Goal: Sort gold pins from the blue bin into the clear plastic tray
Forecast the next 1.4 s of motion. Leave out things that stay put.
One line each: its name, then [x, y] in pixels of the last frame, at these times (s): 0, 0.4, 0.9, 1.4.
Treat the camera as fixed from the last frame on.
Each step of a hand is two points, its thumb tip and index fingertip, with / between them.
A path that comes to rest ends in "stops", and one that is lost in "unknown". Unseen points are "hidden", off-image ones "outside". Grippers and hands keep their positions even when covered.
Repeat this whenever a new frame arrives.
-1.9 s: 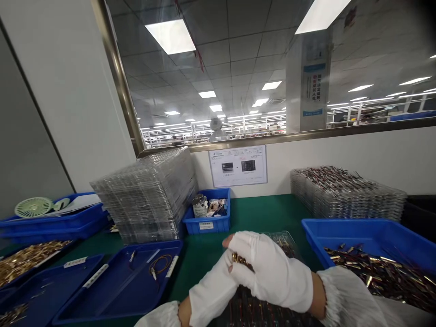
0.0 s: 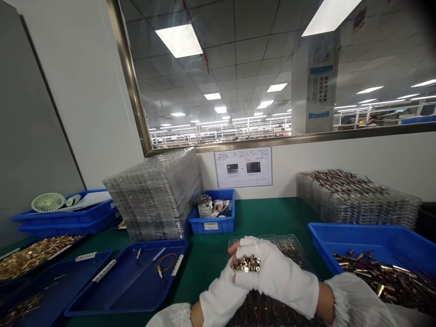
bunch of gold pins with wires: [246, 264] [244, 259] [242, 254] [240, 251]
right hand: [237, 282]/[231, 268] [244, 256]/[237, 258] unknown

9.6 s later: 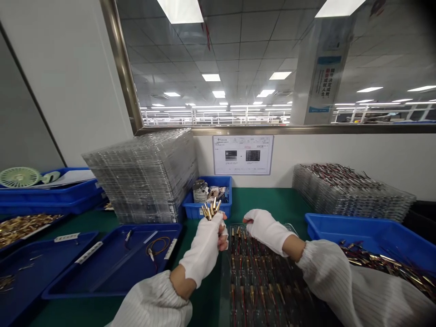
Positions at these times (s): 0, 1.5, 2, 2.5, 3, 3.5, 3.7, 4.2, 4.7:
bunch of gold pins with wires: [211, 211] [212, 210] [241, 241] [238, 251] [234, 250] [238, 236] [231, 229] [232, 225] [229, 223]
left hand: [225, 213]/[225, 218] [225, 213]/[226, 217] [251, 247]/[248, 246] [245, 262]/[242, 253] [245, 252]/[250, 249] unknown
right hand: [250, 228]/[244, 224] [248, 227]/[246, 231] [235, 277]/[221, 224] [226, 279]/[218, 253] [225, 265]/[224, 253] [231, 251]/[227, 217] [242, 232]/[232, 209] [248, 221]/[240, 218] [244, 227]/[240, 208]

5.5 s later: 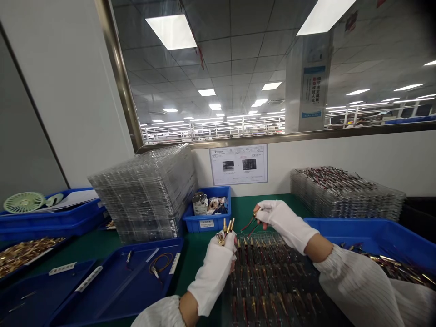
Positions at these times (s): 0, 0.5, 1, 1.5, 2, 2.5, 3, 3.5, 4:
bunch of gold pins with wires: [225, 233] [240, 242] [237, 242] [237, 242] [234, 246] [235, 250] [235, 248] [235, 247] [240, 248]
gold pin with red wire: [255, 218] [250, 231] [260, 235] [267, 244] hidden hidden hidden hidden hidden
gold pin with red wire: hidden hidden hidden hidden [242, 236] [259, 219] [278, 232] [285, 242] hidden
left hand: [235, 232]/[234, 242] [249, 244]/[248, 258] [246, 244]/[248, 256] [246, 244]/[247, 255] [250, 246]/[251, 259] [253, 251]/[259, 267] [253, 251]/[257, 263] [251, 250]/[253, 260] [256, 259]/[252, 260]
right hand: [255, 219]/[253, 218] [254, 235]/[251, 237] [265, 245]/[261, 239] [272, 240]/[268, 237] [244, 245]/[234, 230] [264, 224]/[262, 225] [285, 244]/[279, 236] [287, 237]/[286, 231] [246, 252]/[242, 256]

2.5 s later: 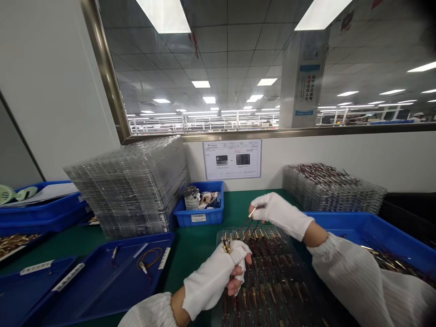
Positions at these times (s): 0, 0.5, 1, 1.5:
gold pin with red wire: [251, 213] [269, 226] [276, 235] hidden
left hand: [245, 244]/[250, 260] [245, 244]/[249, 257] [243, 243]/[244, 254] [247, 253]/[243, 253]
right hand: [256, 218]/[254, 219] [276, 237]/[270, 230] [278, 231]/[277, 224] [238, 246]/[233, 250]

